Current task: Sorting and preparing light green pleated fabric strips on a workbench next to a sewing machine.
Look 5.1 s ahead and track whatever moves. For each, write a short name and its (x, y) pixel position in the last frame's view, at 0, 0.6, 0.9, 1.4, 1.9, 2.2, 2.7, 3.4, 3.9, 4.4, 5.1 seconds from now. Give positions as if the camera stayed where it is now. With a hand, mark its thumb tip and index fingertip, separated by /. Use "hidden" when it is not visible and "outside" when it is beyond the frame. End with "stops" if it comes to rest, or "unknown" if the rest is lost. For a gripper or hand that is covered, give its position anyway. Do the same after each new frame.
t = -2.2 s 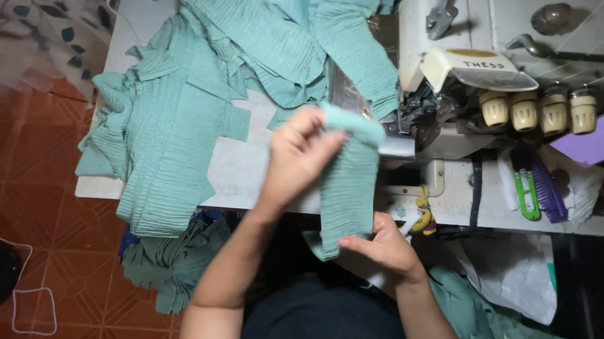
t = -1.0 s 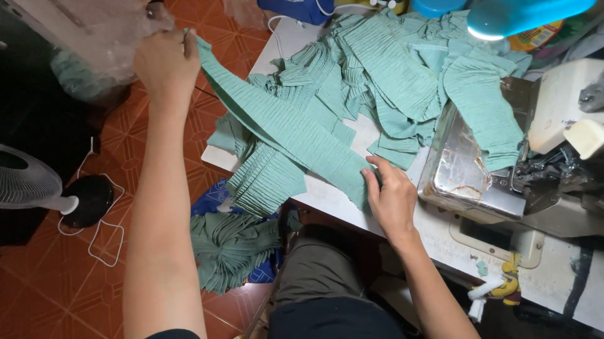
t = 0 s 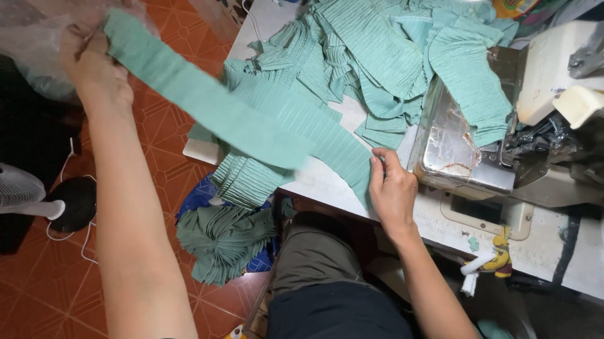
light green pleated fabric strip: (203, 96) (277, 105) (279, 147) (350, 197) (420, 201) (428, 202) (398, 195) (474, 254) (478, 236) (480, 228) (476, 200)
left hand: (104, 33)/(93, 24) (206, 55)/outside (105, 291)/(18, 64) (197, 188)/(171, 156) (310, 106)/(303, 95) (337, 94)/(330, 68) (298, 124)/(299, 111) (481, 177)/(486, 177) (497, 150)/(488, 146) (505, 169)/(502, 148) (493, 115)/(496, 64)
right hand: (377, 158)/(375, 153) (359, 215)/(298, 188) (373, 148)/(302, 159) (490, 206)/(503, 163) (526, 269)/(555, 242) (526, 271)/(551, 254) (510, 274)/(520, 258) (442, 279)/(412, 240) (440, 261)/(418, 242) (438, 263)/(415, 252) (438, 265)/(436, 248)

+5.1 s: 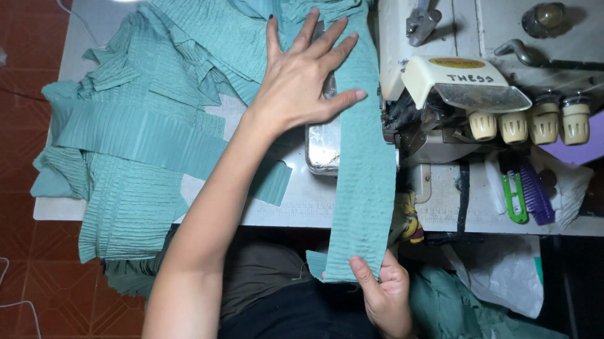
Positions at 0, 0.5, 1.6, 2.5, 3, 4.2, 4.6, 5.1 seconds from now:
light green pleated fabric strip: (365, 193) (367, 170) (360, 67) (341, 38) (341, 38) (341, 38) hidden hidden
light green pleated fabric strip: (170, 146) (170, 146) (170, 146) (170, 139) (181, 200) (356, 238) (359, 221) (364, 158)
left hand: (363, 94)/(354, 35) (355, 138)/(362, 136) (374, 125)/(362, 56) (298, 231)/(273, 196) (303, 292)/(325, 281) (380, 157)/(367, 141) (369, 143)/(369, 82) (352, 71)/(342, 21)
right hand: (354, 261)/(351, 241) (359, 253)/(391, 224) (386, 171)/(388, 149) unknown

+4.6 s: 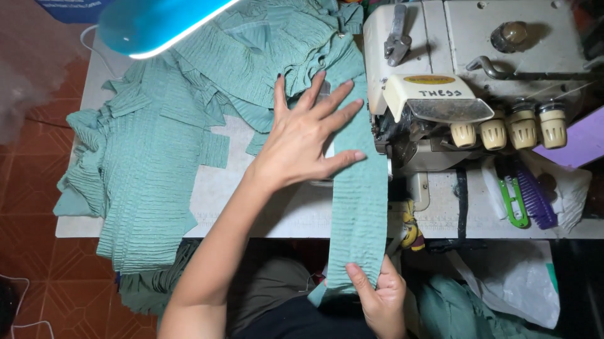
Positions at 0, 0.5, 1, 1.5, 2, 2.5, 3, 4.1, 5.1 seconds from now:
light green pleated fabric strip: (359, 231) (361, 170) (353, 124) (315, 88) (284, 61) (279, 71) stops
light green pleated fabric strip: hidden hidden hidden hidden hidden (160, 136) (145, 156) (180, 193) (348, 208)
left hand: (363, 156)/(360, 99) (345, 90)/(333, 46) (290, 41)/(287, 48) outside outside (174, 143)/(148, 141) (140, 211)/(138, 214) (171, 265)/(181, 243) (294, 273)/(302, 247)
right hand: (349, 267)/(353, 248) (353, 266)/(375, 238) (360, 239)/(379, 210) (365, 200)/(373, 177) (365, 180)/(373, 155) (354, 217)/(352, 197) (323, 242)/(318, 225) (259, 211)/(218, 231) (346, 170)/(322, 156)

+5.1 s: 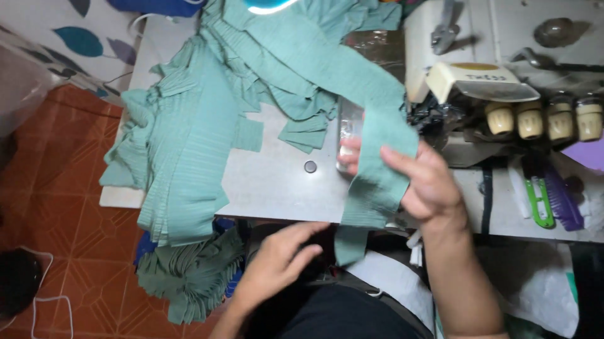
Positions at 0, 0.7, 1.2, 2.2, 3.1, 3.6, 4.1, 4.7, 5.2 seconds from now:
light green pleated fabric strip: (377, 188) (385, 224) (388, 223) (392, 143) (374, 86) (331, 56) (325, 47) stops
light green pleated fabric strip: hidden hidden hidden hidden hidden hidden hidden (196, 146) (245, 165)
left hand: (320, 250)/(328, 226) (401, 186)/(405, 156) (399, 169)/(401, 134) (380, 69)/(363, 29) outside outside (243, 21)/outside (201, 211)/(194, 213) (285, 236)/(276, 224)
right hand: (379, 151)/(355, 139) (386, 212)/(377, 193) (386, 217)/(387, 193) (377, 236)/(397, 212) (394, 196)/(408, 170) (396, 173)/(402, 145) (364, 202)/(365, 171) (309, 238)/(297, 224) (261, 224)/(244, 193)

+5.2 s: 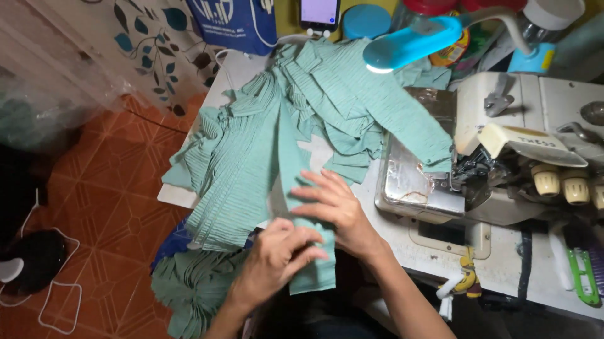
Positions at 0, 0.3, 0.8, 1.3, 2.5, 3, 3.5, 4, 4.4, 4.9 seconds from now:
light green pleated fabric strip: (300, 184) (345, 235) (403, 265) (417, 275) (433, 208) (434, 183) (431, 137) (397, 104) (382, 97) (385, 101)
left hand: (325, 255)/(317, 242) (351, 306)/(365, 275) (398, 218)/(439, 206) (434, 223)/(444, 199) (440, 154)/(437, 112) (421, 102)/(404, 84) (381, 60)/(374, 67) (326, 32)/(329, 41) (307, 34)/(309, 37) (278, 130)/(272, 125)
right hand: (308, 238)/(294, 209) (365, 279)/(358, 262) (404, 260)/(396, 251) (402, 280)/(386, 274) (409, 285)/(450, 262) (416, 278)/(435, 260) (429, 251)/(451, 227) (440, 222)/(444, 203) (435, 213)/(447, 187) (411, 245)/(410, 221)

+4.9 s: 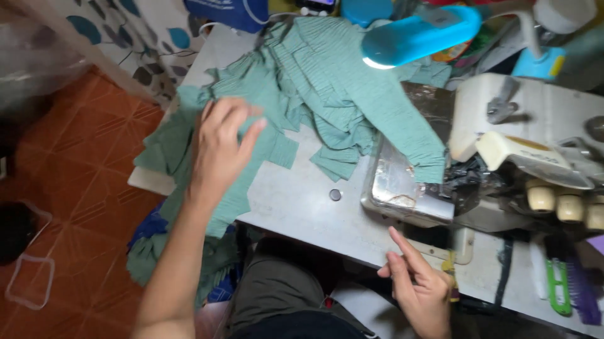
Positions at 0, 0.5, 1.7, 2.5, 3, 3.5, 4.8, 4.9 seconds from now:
light green pleated fabric strip: hidden (223, 152) (383, 229) (395, 275) (391, 256) (400, 254) (390, 270) (393, 272)
light green pleated fabric strip: hidden hidden (243, 201) (249, 196) (237, 167) (265, 161) stops
left hand: (263, 121)/(255, 114) (216, 200)/(209, 203) (328, 195)/(320, 168) (289, 128)/(274, 111) (232, 80)/(235, 79) (302, 101)/(304, 91) (425, 186)/(415, 183) (429, 184)/(417, 181)
right hand: (395, 254)/(397, 229) (338, 248)/(328, 232) (401, 206)/(393, 181) (424, 227)/(425, 213) (415, 229)/(416, 212) (430, 226)/(420, 220) (384, 278)/(385, 255) (386, 278)/(390, 254)

